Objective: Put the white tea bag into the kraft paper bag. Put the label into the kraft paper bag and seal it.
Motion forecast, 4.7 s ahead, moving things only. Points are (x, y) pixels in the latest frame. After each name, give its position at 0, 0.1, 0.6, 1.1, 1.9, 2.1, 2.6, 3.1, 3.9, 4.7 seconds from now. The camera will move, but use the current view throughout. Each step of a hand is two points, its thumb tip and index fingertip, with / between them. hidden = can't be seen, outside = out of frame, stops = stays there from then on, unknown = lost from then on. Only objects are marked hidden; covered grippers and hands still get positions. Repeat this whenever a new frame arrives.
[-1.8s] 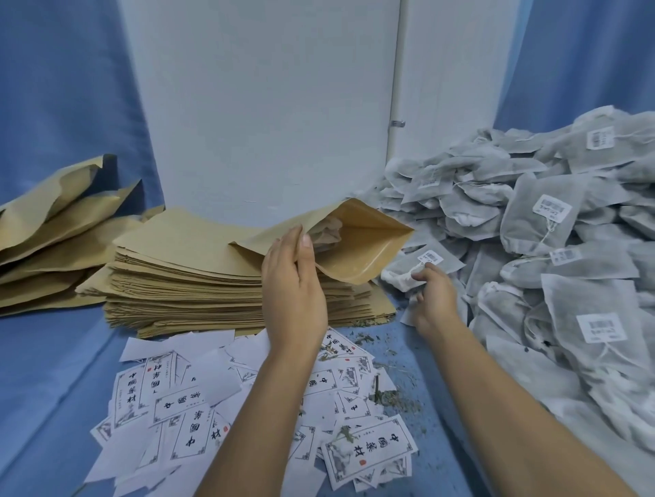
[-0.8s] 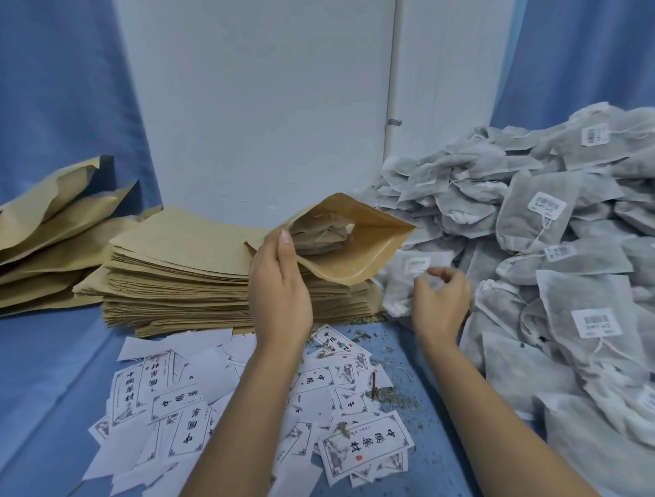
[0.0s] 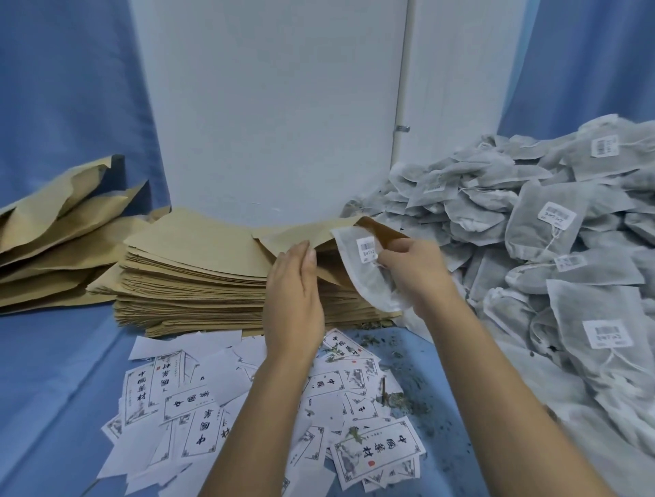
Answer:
kraft paper bag: (322, 244) (317, 244) (315, 242) (336, 243) (337, 249) (333, 249) (330, 250) (330, 250) (356, 247) (344, 256)
white tea bag: (368, 268) (363, 273) (354, 266) hidden hidden hidden hidden hidden hidden hidden
printed paper label: hidden hidden hidden hidden hidden (324, 381) (322, 372) (316, 343) (333, 263) hidden
left hand: (310, 249)/(311, 236) (309, 248)/(313, 237) (308, 250)/(308, 236) (329, 253)/(330, 238) (292, 250)/(296, 234) (282, 248)/(288, 233) (275, 253)/(283, 238) (272, 255)/(282, 240) (307, 260)/(314, 255) (290, 262)/(292, 266)
right hand: (381, 260)/(379, 269) (374, 261)/(372, 270) (379, 254)/(357, 242) (340, 226)/(335, 221) (306, 314)/(297, 328) (306, 369)/(312, 354) (313, 386)/(322, 361) (326, 335)/(331, 339) (360, 263)/(344, 253) (311, 311)/(317, 323)

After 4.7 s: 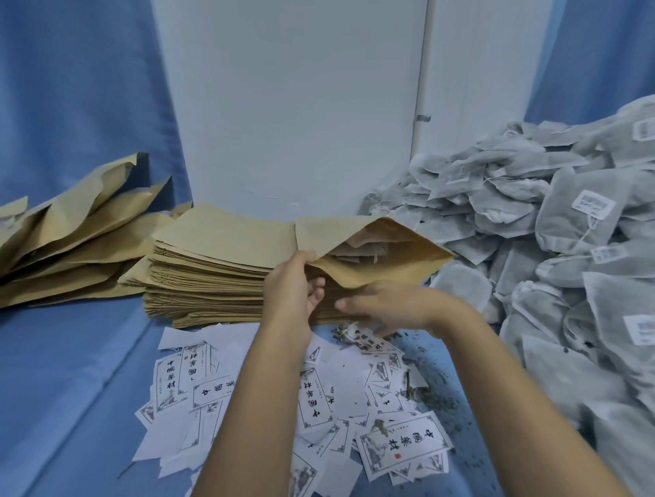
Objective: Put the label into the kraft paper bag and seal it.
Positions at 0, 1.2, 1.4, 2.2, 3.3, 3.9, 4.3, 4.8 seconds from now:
kraft paper bag: (366, 249) (345, 241) (347, 241) (347, 243) (341, 247) (317, 247) (292, 249) (265, 249)
left hand: (312, 255)/(314, 258) (341, 279)/(336, 288) (343, 279)/(340, 291) (334, 276)/(321, 282) (329, 268)/(336, 281) (340, 271)/(341, 282) (341, 272)/(344, 285) (323, 276)/(317, 285)
right hand: (334, 304)/(340, 316) (347, 275)/(360, 292) (345, 275)/(356, 294) (357, 268)/(370, 281) (352, 272)/(356, 283) (347, 273)/(356, 283) (345, 274)/(351, 286) (337, 278)/(352, 288)

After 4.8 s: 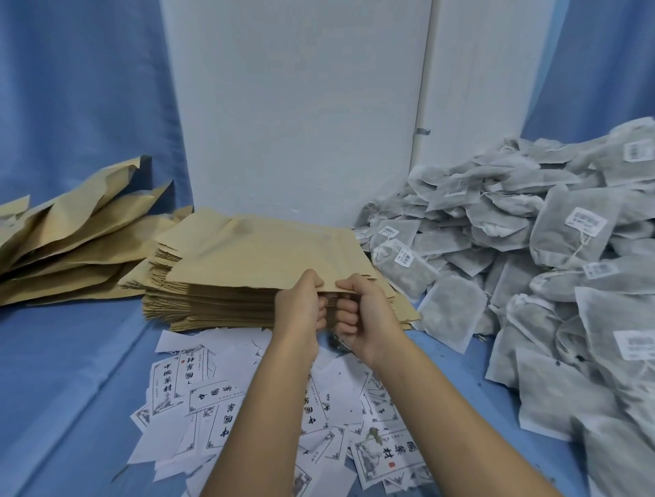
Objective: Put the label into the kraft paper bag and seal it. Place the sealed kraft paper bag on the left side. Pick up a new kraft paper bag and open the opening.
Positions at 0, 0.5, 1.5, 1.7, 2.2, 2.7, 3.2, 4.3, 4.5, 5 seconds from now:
kraft paper bag: (266, 255) (266, 255) (310, 256) (314, 255) (286, 254) (120, 155) (16, 169) (16, 195) stops
kraft paper bag: hidden hidden hidden hidden hidden (322, 259) (322, 259) (293, 253) (293, 264) (256, 180)
left hand: (322, 283)/(316, 292) (322, 286)/(321, 299) (291, 281)/(294, 295) (264, 280)/(265, 292) (277, 272)/(269, 261) (153, 206)/(141, 195) (63, 190)/(70, 186) (228, 268)/(251, 265) (218, 252)/(234, 255) (220, 240)/(222, 187)
right hand: (335, 286)/(351, 296) (329, 283)/(336, 304) (363, 285)/(368, 299) (369, 285)/(375, 300) (334, 284)/(330, 299) (217, 227)/(214, 209) (125, 184)/(130, 187) (331, 286)/(309, 274) (339, 293)/(309, 281) (337, 296)/(352, 264)

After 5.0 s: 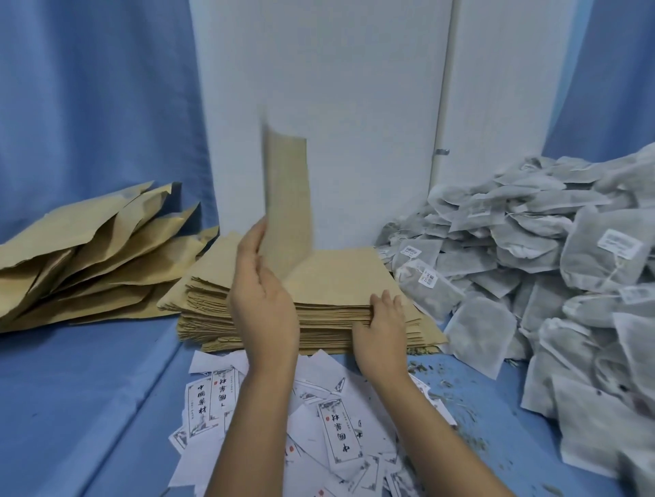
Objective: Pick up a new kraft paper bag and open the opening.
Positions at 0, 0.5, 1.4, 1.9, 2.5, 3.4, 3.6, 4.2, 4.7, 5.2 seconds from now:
kraft paper bag: (285, 205) (329, 279) (330, 280) (328, 279) (329, 284) (337, 211) (319, 239) (313, 278) (337, 278) (371, 281)
left hand: (258, 266)/(261, 218) (328, 307)/(347, 290) (336, 311)/(346, 304) (341, 301)/(346, 302) (334, 303)/(341, 289) (306, 301)/(319, 279) (297, 321)/(305, 298) (295, 302)/(231, 255) (299, 272)/(303, 264) (321, 270)/(319, 265)
right hand: (364, 319)/(378, 286) (393, 294)/(386, 302) (356, 320)/(349, 310) (344, 317)/(344, 312) (347, 310)/(342, 301) (366, 316)/(332, 271) (377, 318)/(344, 270) (377, 303)/(377, 262) (377, 275)/(397, 256) (475, 282)/(458, 272)

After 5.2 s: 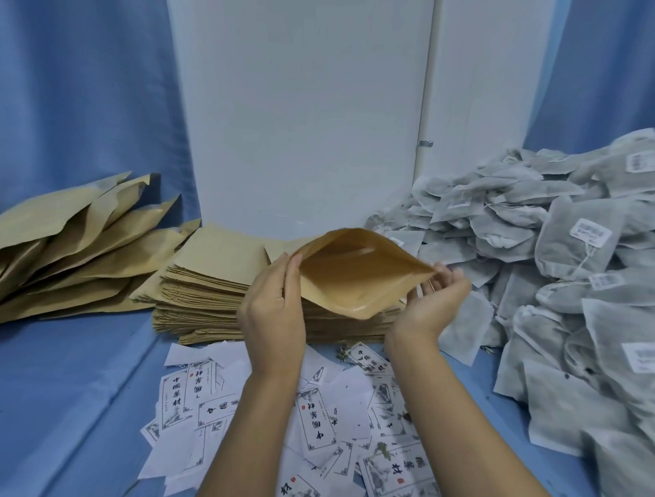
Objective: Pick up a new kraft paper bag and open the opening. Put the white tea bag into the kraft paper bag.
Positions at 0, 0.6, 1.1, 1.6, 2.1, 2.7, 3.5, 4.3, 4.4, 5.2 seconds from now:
kraft paper bag: (353, 272) (403, 249) (400, 259) (396, 254) (339, 228) (349, 262) (340, 264) (351, 263) (349, 263) (398, 205)
white tea bags: (466, 326) (462, 316) (460, 312) (459, 311) (425, 307) (414, 310) (403, 281) (354, 273) hidden hidden
left hand: (294, 258)/(294, 253) (336, 253)/(332, 246) (332, 261)/(331, 252) (324, 258)/(328, 251) (285, 248)/(271, 230) (315, 265)/(314, 260) (348, 274)/(343, 270) (340, 270)/(337, 267) (341, 274)/(337, 269) (352, 208)/(347, 207)
right hand: (450, 270)/(435, 260) (463, 315)/(476, 313) (447, 322)/(458, 297) (463, 311)/(474, 293) (437, 286)/(423, 296) (429, 281)/(411, 300) (410, 271)/(388, 267) (366, 272)/(364, 293) (354, 275)/(349, 287) (494, 192)/(488, 225)

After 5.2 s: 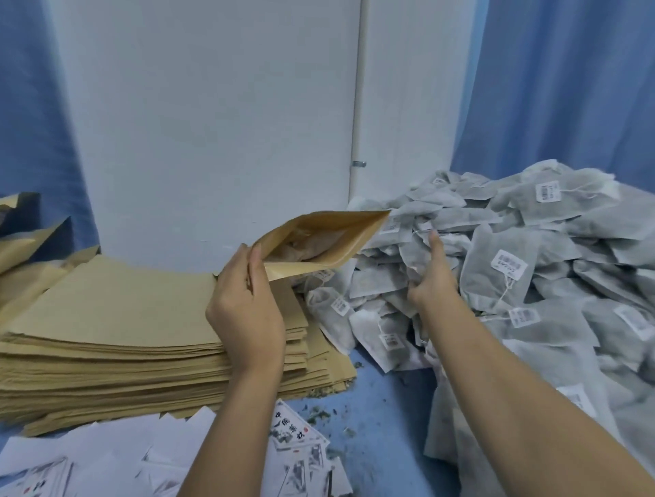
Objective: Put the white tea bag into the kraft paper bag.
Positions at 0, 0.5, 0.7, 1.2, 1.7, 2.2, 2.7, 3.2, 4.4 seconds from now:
kraft paper bag: (312, 243) (316, 232) (310, 231) (275, 303) (266, 302) (261, 295) (230, 311) (221, 323) (237, 317)
white tea bags: (430, 256) (427, 258) (405, 277) (350, 335) (346, 335) (344, 330) (321, 383) (312, 346) hidden
left hand: (254, 250)/(253, 245) (257, 238)/(257, 236) (238, 240)/(241, 239) (184, 308)/(181, 290) (171, 308)/(178, 294) (159, 306)/(165, 292) (178, 323)/(171, 305) (215, 325)/(219, 317) (225, 331)/(229, 314)
right hand: (419, 222)/(417, 253) (422, 259)/(425, 258) (403, 266)/(390, 284) (336, 337)/(305, 370) (316, 350)/(349, 327) (335, 340)/(357, 338) (324, 363)/(290, 313) (315, 342)/(297, 326) (261, 307)/(256, 313)

